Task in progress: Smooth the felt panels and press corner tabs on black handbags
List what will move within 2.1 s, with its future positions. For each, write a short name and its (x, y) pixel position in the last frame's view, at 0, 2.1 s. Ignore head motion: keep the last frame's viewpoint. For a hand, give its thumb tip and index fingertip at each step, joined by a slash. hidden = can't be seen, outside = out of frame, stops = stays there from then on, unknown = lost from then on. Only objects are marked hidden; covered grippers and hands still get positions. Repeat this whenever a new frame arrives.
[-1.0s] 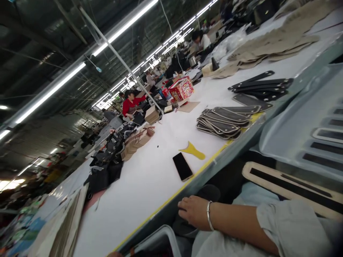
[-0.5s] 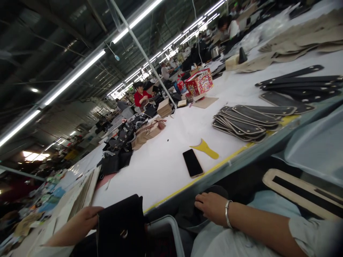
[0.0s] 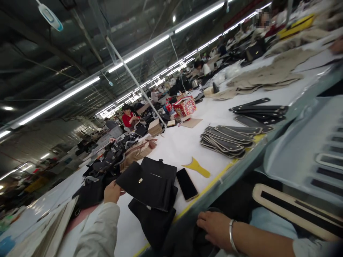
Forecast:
black handbag shell with metal clasp: (146, 186) (187, 164)
stack of black handbag shells: (155, 218) (148, 180)
left hand: (123, 177)/(124, 178) (157, 155)/(159, 150)
right hand: (207, 239)/(198, 228) (193, 132)/(191, 141)

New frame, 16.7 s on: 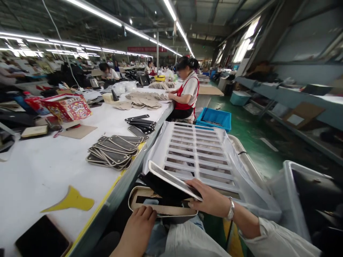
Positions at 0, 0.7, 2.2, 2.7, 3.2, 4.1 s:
black and beige insert with felt panel: (171, 185) (162, 203) (160, 199) (163, 200) (157, 200) (156, 201)
left hand: (148, 218)/(156, 213) (148, 223)/(154, 216) (143, 221)/(151, 213) (141, 223)/(147, 218) (144, 226)/(146, 222) (155, 216)/(171, 207)
right hand: (191, 205)/(184, 186) (175, 222)/(172, 196) (175, 215)/(170, 193) (178, 216)/(173, 194) (173, 219)/(168, 193) (172, 221)/(170, 192)

